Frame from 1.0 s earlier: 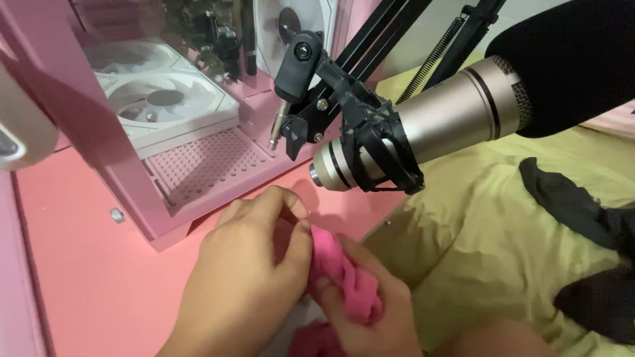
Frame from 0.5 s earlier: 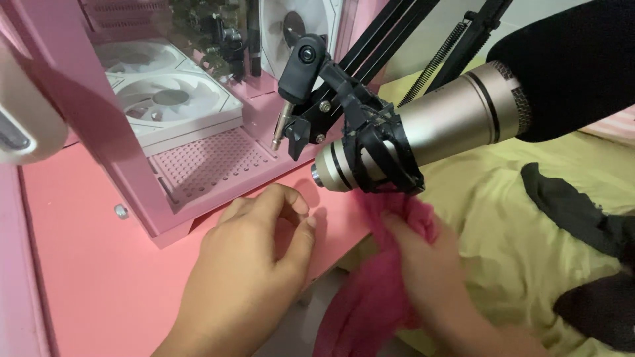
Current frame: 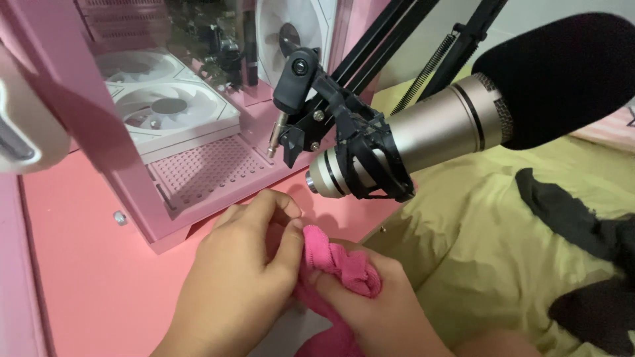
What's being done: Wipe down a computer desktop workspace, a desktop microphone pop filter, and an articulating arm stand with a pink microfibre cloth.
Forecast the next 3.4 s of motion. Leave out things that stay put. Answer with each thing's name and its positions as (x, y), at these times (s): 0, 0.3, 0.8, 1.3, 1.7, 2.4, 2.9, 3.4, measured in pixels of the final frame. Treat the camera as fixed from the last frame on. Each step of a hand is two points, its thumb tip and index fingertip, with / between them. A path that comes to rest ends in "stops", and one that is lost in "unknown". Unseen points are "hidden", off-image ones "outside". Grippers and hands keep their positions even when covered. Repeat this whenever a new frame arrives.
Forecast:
pink microfibre cloth: (337, 268) (380, 266) (349, 277) (361, 277) (310, 297) (48, 354) (136, 323) (131, 302)
left hand: (295, 230)/(293, 217) (305, 236)/(291, 203) (292, 253)/(269, 210) (274, 262)/(252, 234) (260, 253)/(241, 223) outside outside outside
right hand: (317, 279)/(311, 258) (382, 232)/(373, 218) (348, 251)/(348, 245) (370, 226)/(372, 235) (288, 292)/(292, 274) outside/(50, 315) (26, 239)/(54, 211) (7, 211)/(54, 183)

